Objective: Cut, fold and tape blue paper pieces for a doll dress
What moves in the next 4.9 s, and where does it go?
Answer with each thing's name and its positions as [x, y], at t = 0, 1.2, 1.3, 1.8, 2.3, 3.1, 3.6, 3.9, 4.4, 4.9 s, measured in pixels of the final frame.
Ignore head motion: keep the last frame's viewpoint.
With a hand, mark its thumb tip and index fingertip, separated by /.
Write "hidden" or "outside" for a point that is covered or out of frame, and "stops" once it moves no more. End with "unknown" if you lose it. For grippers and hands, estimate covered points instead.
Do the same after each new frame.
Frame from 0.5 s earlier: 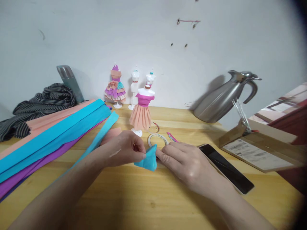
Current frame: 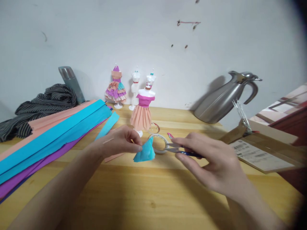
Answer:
small blue paper piece: hidden [155, 149] [155, 150] [156, 148] [154, 148] [152, 154] [150, 156] [151, 150] [160, 161] [156, 165]
blue-handled thread snips: [181, 151] [173, 142] [173, 143] [173, 144] [172, 146] [171, 150] [169, 155] [178, 167] [186, 158] [179, 157]
right hand: [178, 153]/[170, 143] [162, 148]/[173, 153] [162, 148]/[172, 154] [160, 148]/[170, 155] [159, 151]/[169, 157] [158, 152]/[170, 159] [159, 156]/[170, 164] [166, 165]/[161, 164] [167, 154]/[165, 155] [162, 156]/[164, 162]

